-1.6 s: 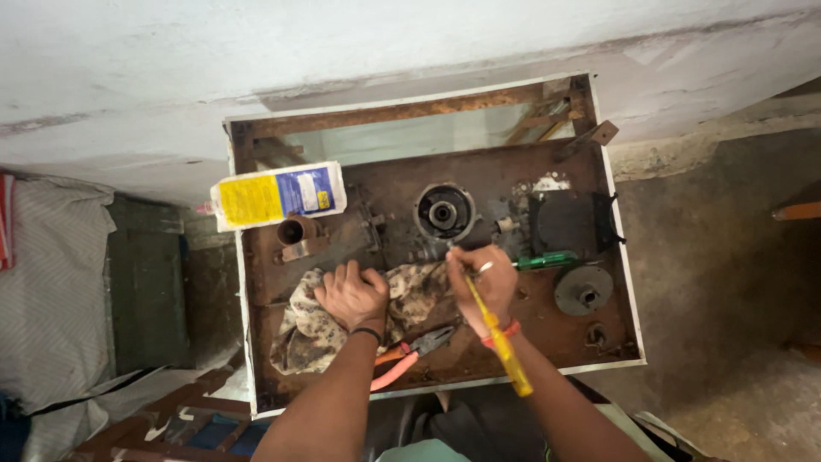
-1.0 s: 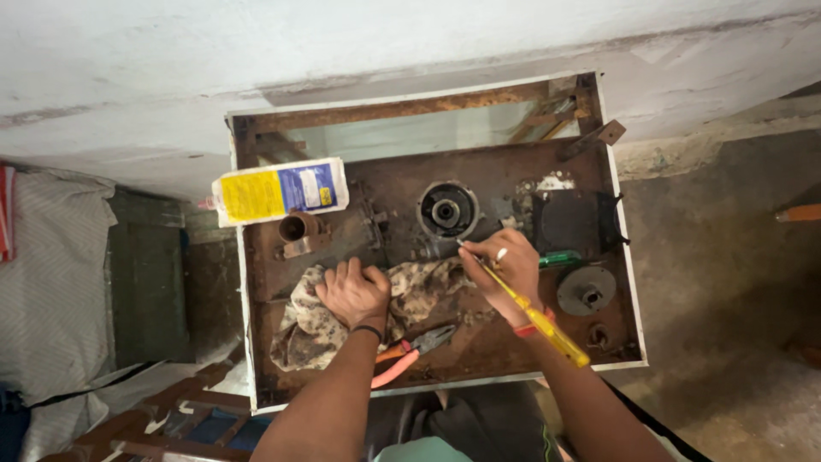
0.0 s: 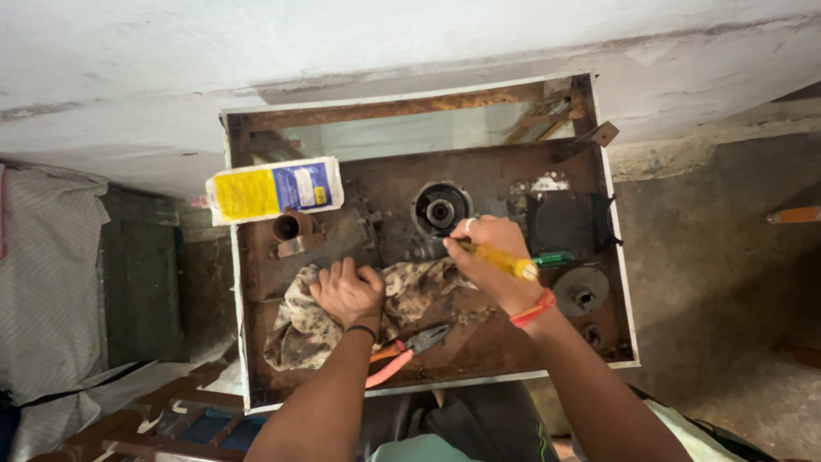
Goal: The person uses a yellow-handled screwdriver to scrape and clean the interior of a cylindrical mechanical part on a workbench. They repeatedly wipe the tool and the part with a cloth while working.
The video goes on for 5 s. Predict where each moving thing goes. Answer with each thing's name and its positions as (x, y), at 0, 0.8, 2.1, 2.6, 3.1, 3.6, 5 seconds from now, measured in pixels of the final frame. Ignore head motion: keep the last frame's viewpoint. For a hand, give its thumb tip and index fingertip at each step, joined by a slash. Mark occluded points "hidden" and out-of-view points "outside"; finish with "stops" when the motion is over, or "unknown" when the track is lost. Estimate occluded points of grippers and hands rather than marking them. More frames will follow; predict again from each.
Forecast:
yellow-handled screwdriver: (494, 258) (531, 275) (522, 266) (522, 266) (530, 269) (516, 273) (507, 274)

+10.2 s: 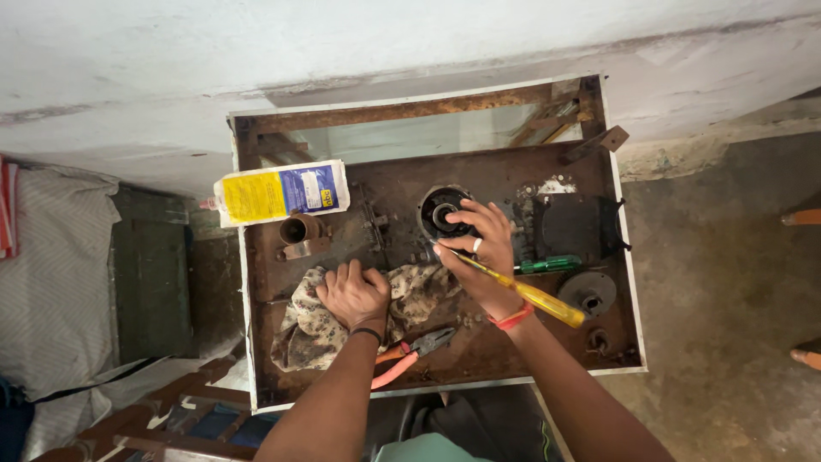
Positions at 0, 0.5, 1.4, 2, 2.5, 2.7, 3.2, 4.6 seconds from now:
yellow-handled screwdriver: (511, 282) (505, 302) (478, 285) (476, 298) (467, 282) (475, 306) (466, 350) (543, 268)
right hand: (439, 250)/(443, 247) (435, 247)/(440, 246) (424, 238)/(431, 235) (424, 238)/(430, 235) (416, 235)/(424, 232) (423, 251)/(428, 247) (433, 328)/(435, 321) (427, 237)/(437, 231)

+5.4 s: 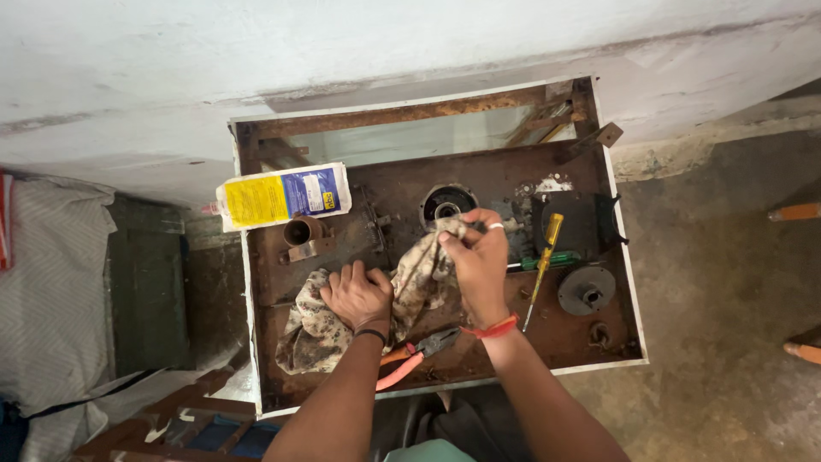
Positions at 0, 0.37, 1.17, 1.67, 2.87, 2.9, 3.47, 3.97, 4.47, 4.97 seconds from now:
yellow-handled screwdriver: (543, 264) (543, 264) (543, 264) (544, 262) (555, 150) (555, 154) (556, 213) (548, 231) (547, 225) (552, 217)
right hand: (445, 236)/(464, 218) (448, 236)/(466, 220) (474, 312)/(461, 300) (521, 302)/(537, 303) (488, 187)/(500, 178) (489, 187)/(501, 179) (483, 197)/(501, 200) (480, 195)/(498, 202) stops

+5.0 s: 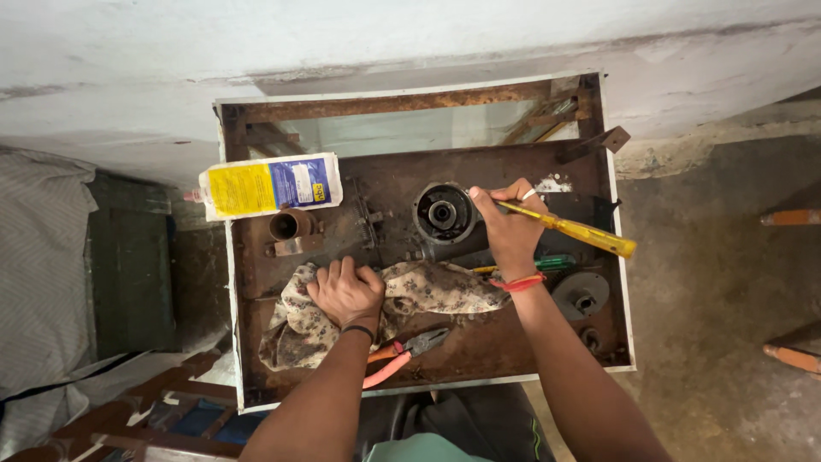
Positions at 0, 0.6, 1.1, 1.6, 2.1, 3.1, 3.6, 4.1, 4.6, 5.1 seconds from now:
yellow-handled screwdriver: (549, 221) (548, 216) (549, 210) (543, 210) (547, 216) (543, 209) (529, 202) (527, 196) (529, 196) (520, 226)
right hand: (476, 189)/(495, 200) (475, 187)/(493, 198) (467, 191)/(484, 198) (467, 195)/(476, 192) (475, 194)/(482, 192) (470, 192)/(475, 190) (460, 194)/(466, 191) (456, 189)/(462, 185) (456, 187)/(462, 186) (448, 193)/(457, 193)

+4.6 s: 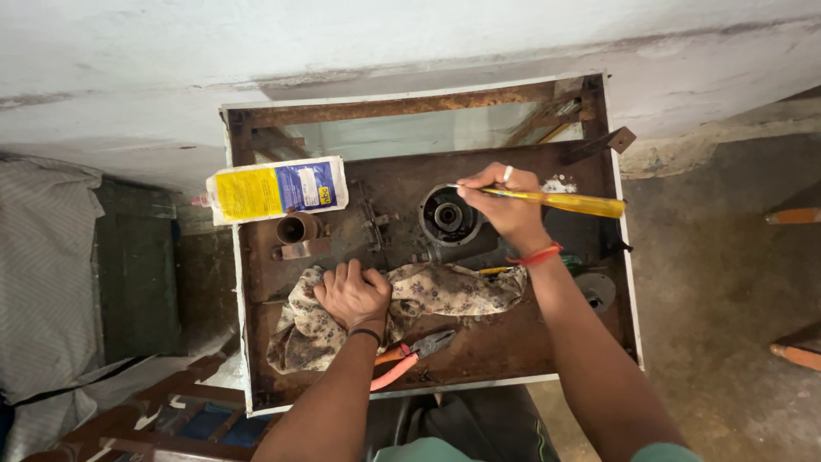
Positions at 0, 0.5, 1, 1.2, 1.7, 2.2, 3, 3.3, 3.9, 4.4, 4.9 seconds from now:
yellow-handled screwdriver: (536, 198) (527, 228) (497, 245) (485, 250) (480, 257) (480, 255) (567, 206) (554, 214) (549, 208) (548, 200) (521, 189)
right hand: (463, 190)/(469, 188) (456, 196)/(464, 195) (446, 196)/(453, 198) (443, 202)/(450, 203) (437, 206)/(442, 206) (435, 206)/(441, 208) (484, 177)/(489, 177) (480, 193)/(486, 193) (471, 191)/(478, 189) (470, 190)/(475, 188) (454, 189)/(462, 186)

